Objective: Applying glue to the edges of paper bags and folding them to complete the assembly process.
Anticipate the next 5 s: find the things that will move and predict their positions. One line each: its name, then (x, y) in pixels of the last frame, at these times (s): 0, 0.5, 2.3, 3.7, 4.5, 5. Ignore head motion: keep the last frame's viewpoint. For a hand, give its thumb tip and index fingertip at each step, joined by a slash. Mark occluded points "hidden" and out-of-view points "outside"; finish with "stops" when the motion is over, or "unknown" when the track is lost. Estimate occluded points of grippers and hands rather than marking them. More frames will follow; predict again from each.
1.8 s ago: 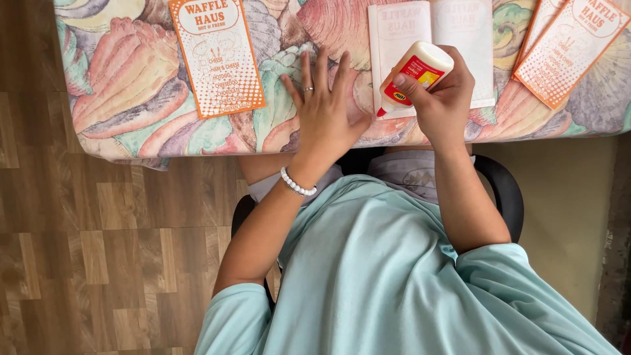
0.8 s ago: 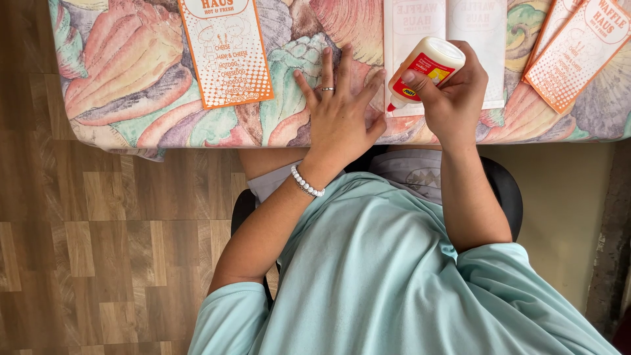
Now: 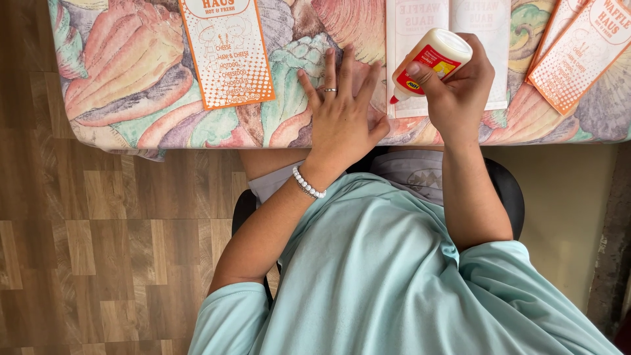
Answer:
white glue bottle with red nozzle: (432, 63) (431, 35) hidden outside stops
orange and white Waffle Haus paper bag: (448, 41) (448, 41) (448, 41) (462, 81) (458, 84) (444, 92)
left hand: (384, 119)/(376, 60) (386, 119)/(363, 55) (391, 114)/(363, 49) (391, 78)/(404, 63) (369, 65)/(388, 29) (414, 105)/(439, 39)
right hand: (408, 62)/(433, 46) (408, 34)/(436, 16) unknown

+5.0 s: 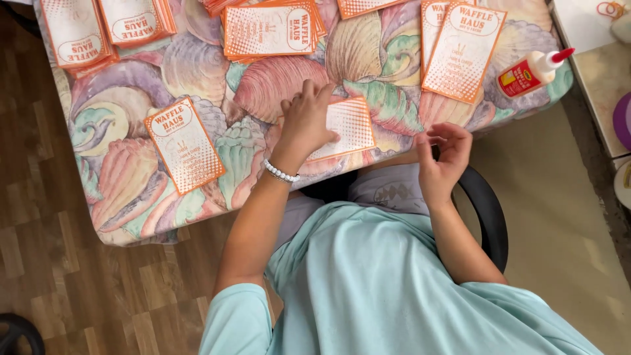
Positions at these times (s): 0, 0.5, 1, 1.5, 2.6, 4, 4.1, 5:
orange and white Waffle Haus paper bag: (337, 129) (344, 158) (346, 174) (349, 181) (336, 177) (331, 169) (329, 172) (342, 167)
left hand: (336, 142)/(331, 90) (348, 169)/(332, 148) (328, 161)/(322, 151) (323, 163)/(322, 160) (332, 164)/(297, 121) (298, 169)/(272, 135) (294, 169)/(267, 131) (317, 157)/(311, 145)
right hand: (419, 134)/(443, 127) (366, 161)/(416, 83) (364, 156)/(413, 89) (374, 148)/(417, 85) (362, 157)/(401, 91) (359, 146)/(401, 78) (355, 146)/(397, 78) (362, 147)/(377, 83)

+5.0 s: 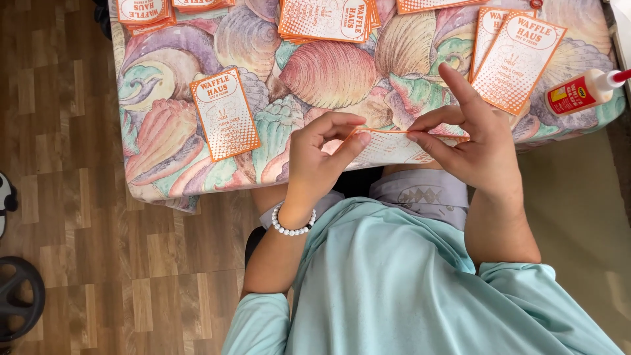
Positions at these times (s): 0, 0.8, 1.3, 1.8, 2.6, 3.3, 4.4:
orange and white Waffle Haus paper bag: (392, 148) (400, 159) (396, 149) (400, 148) (402, 156) (396, 152) (368, 154)
left hand: (366, 136)/(361, 124) (360, 139)/(357, 139) (367, 146)/(364, 133) (343, 139)/(338, 134) (341, 150)/(335, 147) (349, 147)/(329, 118) (361, 147)/(325, 98)
right hand: (412, 134)/(445, 67) (422, 133)/(448, 69) (418, 133)/(446, 71) (458, 122)/(518, 56) (464, 118)/(548, 51) (445, 116)/(520, 48) (378, 146)/(395, 90)

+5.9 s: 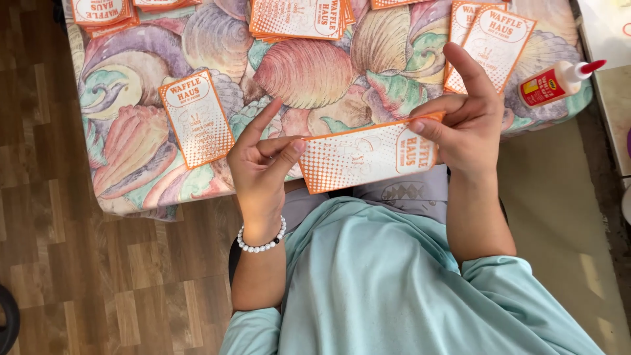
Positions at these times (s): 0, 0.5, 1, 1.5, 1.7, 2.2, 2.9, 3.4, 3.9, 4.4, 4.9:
white glue bottle with red nozzle: (549, 85) (549, 85) (549, 85) (549, 85) (549, 85) (549, 85) (549, 85) (549, 85) (549, 85) (549, 85) (510, 83)
orange and white Waffle Haus paper bag: (370, 155) (365, 150) (368, 139) (336, 114) (366, 96) (474, 48) (481, 46) (485, 39) stops
orange and white Waffle Haus paper bag: (197, 119) (197, 119) (197, 119) (197, 119) (197, 119) (197, 119) (203, 112) (292, 99) (360, 104) (359, 95) (355, 98)
left hand: (303, 141)/(274, 103) (296, 143)/(286, 129) (307, 128)/(296, 107) (294, 115)/(290, 102) (363, 136)/(362, 116) (355, 142)/(347, 125) (221, 152)/(218, 151) (271, 144)/(275, 140) (357, 141)/(353, 136) (341, 149)/(338, 149) (323, 140)/(325, 128)
right hand: (412, 125)/(452, 48) (412, 121)/(460, 49) (419, 93)/(460, 22) (429, 62)/(453, 30) (404, 114)/(410, 84) (493, 75)/(539, 38) (470, 94)/(499, 47) (461, 94)/(486, 62) (408, 143)/(411, 120) (512, 98)/(566, 119) (496, 86)/(517, 83)

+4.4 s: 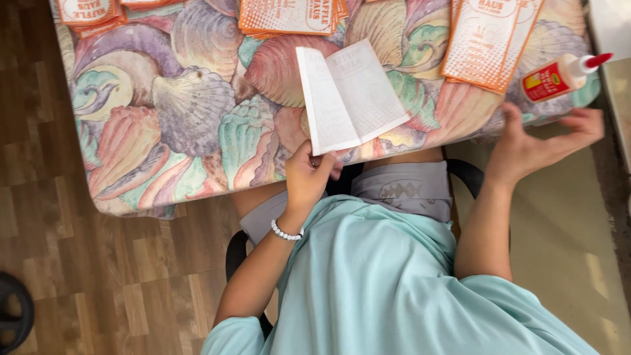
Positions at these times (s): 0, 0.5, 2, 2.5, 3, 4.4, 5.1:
white glue bottle with red nozzle: (553, 79) (505, 84) (507, 115) (379, 102) (384, 95) (382, 97) (387, 90)
orange and white Waffle Haus paper bag: (347, 98) (340, 103) (361, 83) (352, 82) stops
left hand: (332, 151)/(329, 151) (312, 145)/(314, 132) (396, 98)/(412, 67) (326, 136)/(337, 137) (336, 143)/(333, 135) (318, 140)/(326, 127) (316, 141)/(321, 139)
right hand: (507, 99)/(563, 121) (490, 87)/(512, 84) (503, 111)/(540, 110) (379, 87)/(384, 75) (385, 76)/(387, 70) (382, 76)/(388, 74) (392, 72)/(401, 63)

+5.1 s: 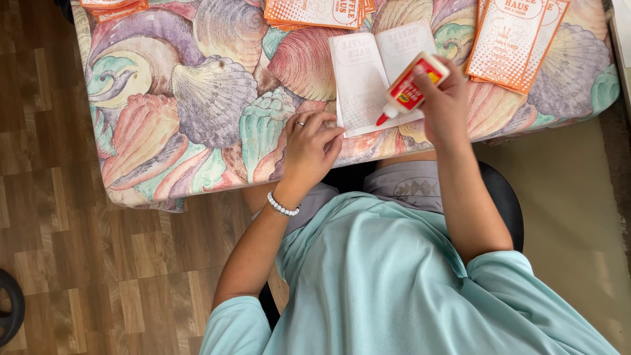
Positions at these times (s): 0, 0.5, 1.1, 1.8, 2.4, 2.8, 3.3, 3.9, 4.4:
white glue bottle with red nozzle: (415, 86) (403, 118) (376, 111) (394, 127) (362, 117) (363, 116) (364, 116) (381, 114) (399, 112)
right hand: (421, 67)/(430, 59) (394, 122)/(425, 90) (369, 113)/(389, 88) (384, 133)/(412, 105) (357, 121)/(375, 96) (357, 120)/(374, 96) (360, 119)/(377, 96) (376, 115)/(395, 92) (394, 111)/(415, 89)

